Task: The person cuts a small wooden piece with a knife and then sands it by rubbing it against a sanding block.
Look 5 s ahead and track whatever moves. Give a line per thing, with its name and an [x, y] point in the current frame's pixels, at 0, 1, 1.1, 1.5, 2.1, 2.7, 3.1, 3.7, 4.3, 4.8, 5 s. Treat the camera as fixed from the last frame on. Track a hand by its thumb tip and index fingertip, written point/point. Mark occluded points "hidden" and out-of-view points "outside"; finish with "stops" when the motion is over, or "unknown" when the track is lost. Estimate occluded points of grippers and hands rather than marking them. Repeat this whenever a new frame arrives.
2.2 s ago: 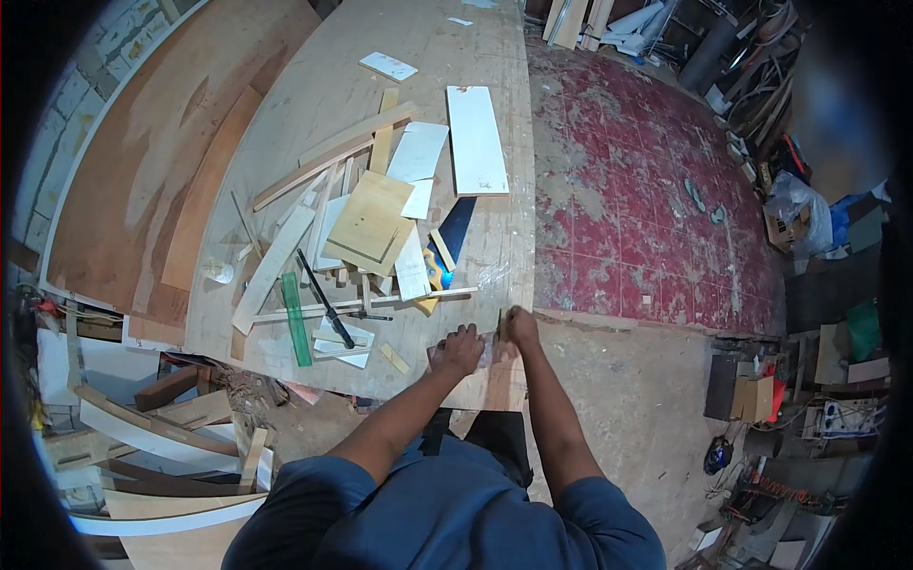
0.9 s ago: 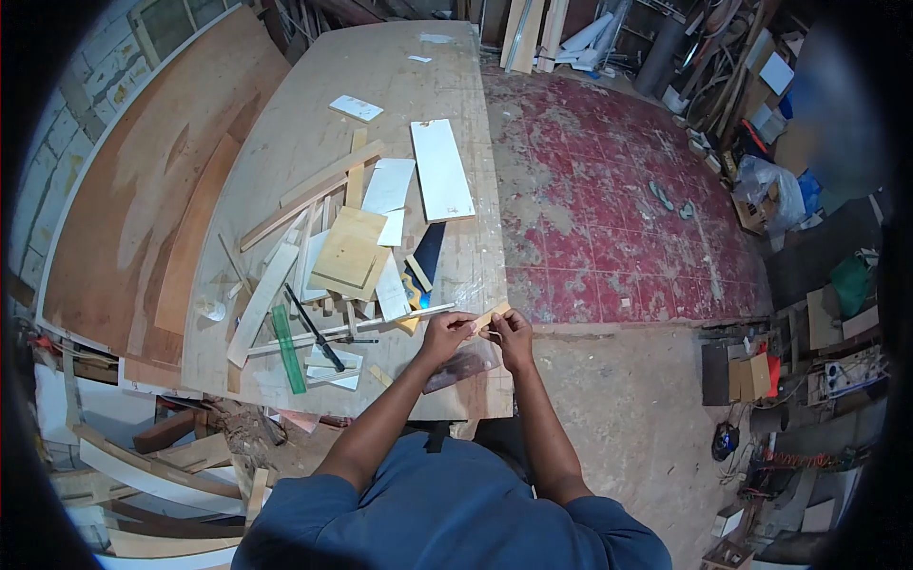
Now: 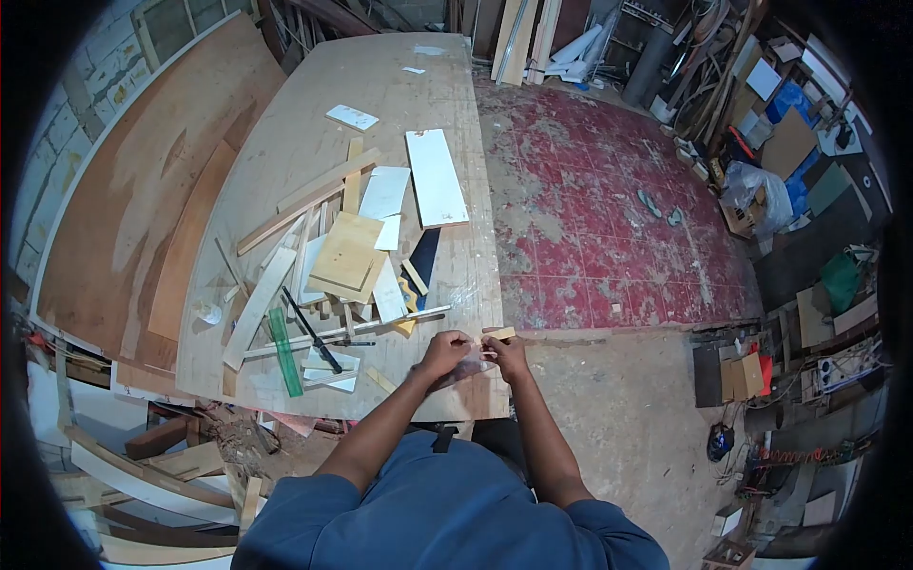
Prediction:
small flat wooden strip: [498, 335] [477, 357] [475, 366] [478, 364] [477, 366] [497, 340] [491, 339] [477, 349] [477, 340] [472, 354] [473, 350]
left hand: [472, 346]/[472, 341] [453, 362]/[451, 357] [453, 362]/[451, 357] [453, 362]/[450, 357] [453, 360]/[450, 356] [474, 345]/[479, 341] [471, 343]/[472, 334] [454, 368]/[454, 353] [449, 362]/[451, 354] stops
right hand: [486, 337]/[485, 334] [477, 352]/[481, 350] [477, 363]/[481, 360] [477, 361]/[480, 355] [475, 365]/[479, 362] [489, 340]/[493, 336] [485, 338]/[488, 338] [477, 345]/[483, 349] [477, 337]/[485, 343] [471, 353]/[477, 354] [474, 348]/[477, 351]

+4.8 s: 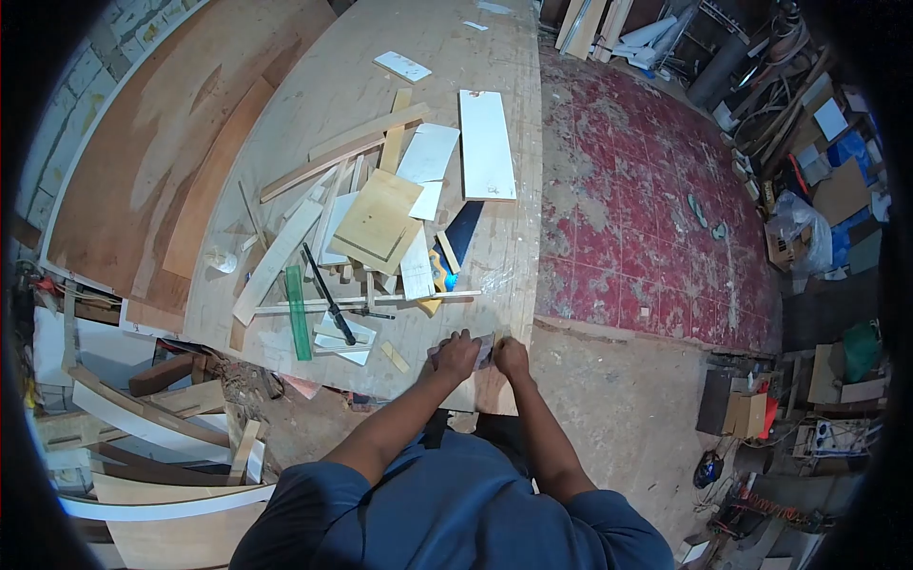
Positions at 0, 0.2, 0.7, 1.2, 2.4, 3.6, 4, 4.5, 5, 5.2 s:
small flat wooden strip: [495, 346] [497, 342] [498, 342] [496, 353] [503, 351] [518, 342] [508, 346] [499, 350] [496, 359] [494, 359]
left hand: [470, 352]/[474, 345] [469, 353]/[472, 346] [471, 353]/[474, 344] [471, 352]/[475, 342] [473, 353]/[476, 343] [497, 351]/[496, 351] [494, 356]/[494, 356] [482, 344]/[485, 340] [486, 352]/[490, 344] [487, 352]/[490, 345]
right hand: [495, 345]/[500, 346] [498, 340]/[501, 343] [499, 344]/[502, 346] [494, 357]/[500, 357] [509, 344]/[509, 354] [516, 341]/[516, 333] [518, 338]/[517, 322] [512, 353]/[520, 349] [501, 369]/[504, 355] [498, 370]/[502, 356]

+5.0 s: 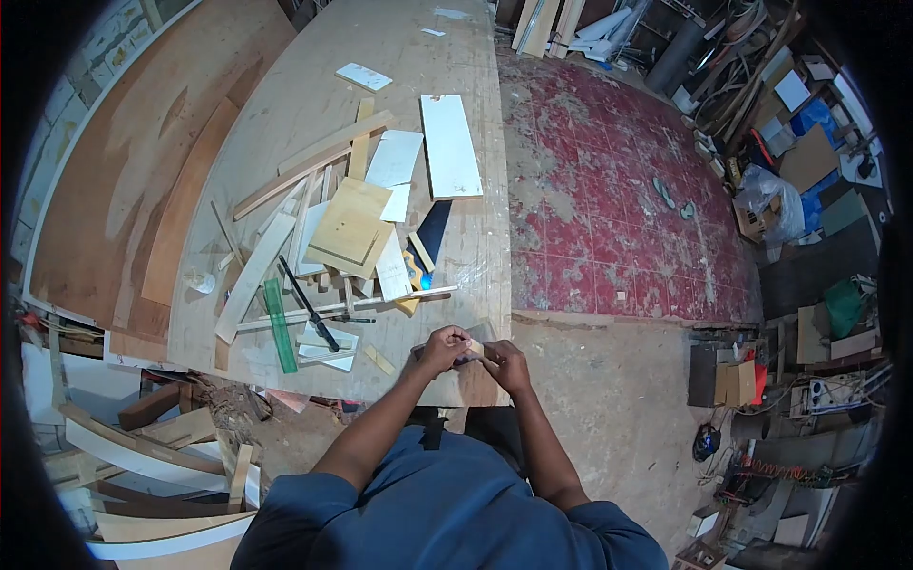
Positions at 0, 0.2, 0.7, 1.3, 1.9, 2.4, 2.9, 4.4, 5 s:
right hand: [485, 358]/[486, 344] [483, 360]/[484, 345] [489, 348]/[488, 333] [480, 337]/[483, 330] [479, 339]/[483, 333] [482, 350]/[486, 339] [485, 341]/[488, 332] [487, 349]/[485, 341] [482, 342]/[475, 337]

